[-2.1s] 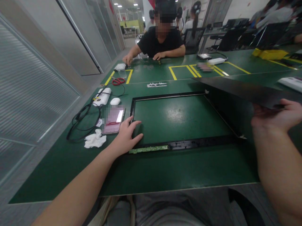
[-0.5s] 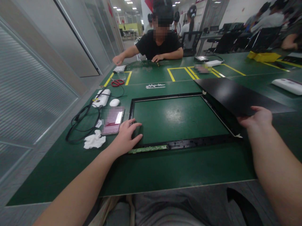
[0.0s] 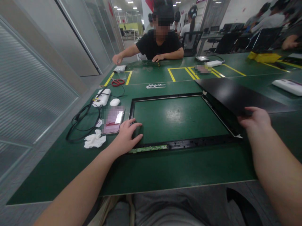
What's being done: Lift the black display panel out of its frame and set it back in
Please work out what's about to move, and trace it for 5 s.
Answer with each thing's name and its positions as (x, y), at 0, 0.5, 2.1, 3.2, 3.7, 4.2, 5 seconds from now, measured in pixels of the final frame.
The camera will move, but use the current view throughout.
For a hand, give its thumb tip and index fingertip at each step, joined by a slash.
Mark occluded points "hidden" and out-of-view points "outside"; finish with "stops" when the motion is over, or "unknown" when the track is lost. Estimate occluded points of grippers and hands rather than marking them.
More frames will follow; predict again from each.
black display panel: (238, 96) (241, 87) (168, 110) (169, 112) (170, 112) (171, 113) (173, 113)
left hand: (141, 135)/(142, 126) (138, 127)/(136, 118) (122, 120)/(123, 113) (124, 120)/(125, 114) (127, 122)/(127, 114) (129, 123)/(128, 116) (133, 123)/(132, 116)
right hand: (243, 110)/(251, 105) (260, 102)/(270, 97) (221, 110)/(222, 111) (217, 112)/(214, 115) (218, 111)/(216, 115) (219, 110)/(217, 114) (217, 113)/(218, 117)

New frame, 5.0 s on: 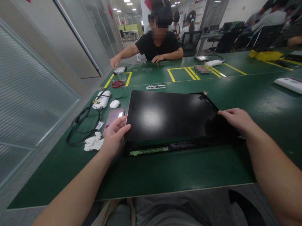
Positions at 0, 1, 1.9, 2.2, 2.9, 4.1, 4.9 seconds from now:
left hand: (133, 126)/(131, 118) (137, 129)/(135, 118) (135, 130)/(134, 118) (136, 130)/(135, 117) (137, 130)/(135, 123) (142, 137)/(141, 123) (142, 145)/(150, 141)
right hand: (217, 113)/(219, 117) (220, 114)/(219, 117) (220, 115)/(219, 117) (220, 115)/(219, 117) (221, 115)/(220, 116) (223, 117)/(218, 116) (222, 118)/(218, 116)

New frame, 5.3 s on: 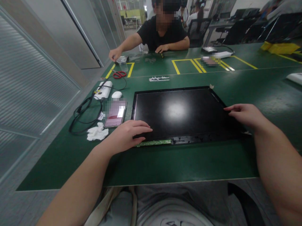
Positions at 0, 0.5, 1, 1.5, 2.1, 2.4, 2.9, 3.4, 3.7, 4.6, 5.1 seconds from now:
left hand: (144, 136)/(153, 133) (144, 136)/(152, 132) (145, 136)/(151, 131) (134, 123)/(138, 118) (131, 126)/(138, 116) (132, 124)/(137, 116) (132, 124)/(136, 122) (131, 124)/(137, 122) (130, 124)/(137, 122) (131, 124)/(135, 121) (132, 124)/(137, 124)

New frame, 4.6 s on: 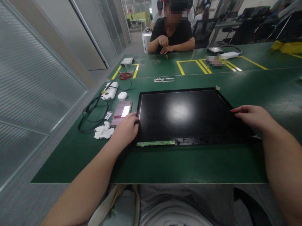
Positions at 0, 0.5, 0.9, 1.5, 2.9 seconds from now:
left hand: (136, 124)/(140, 121) (137, 124)/(141, 124) (137, 124)/(141, 124) (134, 114)/(137, 120) (139, 119)/(139, 106)

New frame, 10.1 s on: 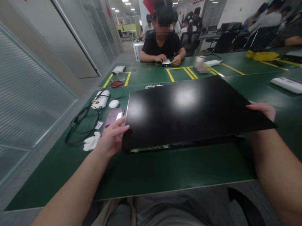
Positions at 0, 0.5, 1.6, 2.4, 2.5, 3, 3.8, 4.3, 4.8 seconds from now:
black display panel: (185, 113) (164, 113) (171, 117) (173, 117) (174, 117) (173, 115) stops
left hand: (132, 126)/(136, 115) (122, 121)/(124, 107) (133, 125)/(129, 114) (138, 126)/(135, 114) (137, 126)/(135, 115) (132, 126)/(135, 114) (135, 127)/(134, 115) stops
right hand: (245, 107)/(243, 99) (225, 111)/(220, 104) (224, 107)/(227, 101) (223, 108)/(225, 102) (222, 108)/(225, 102) (221, 109)/(223, 103) (220, 112)/(220, 109) (220, 112)/(219, 111) (221, 112)/(219, 112)

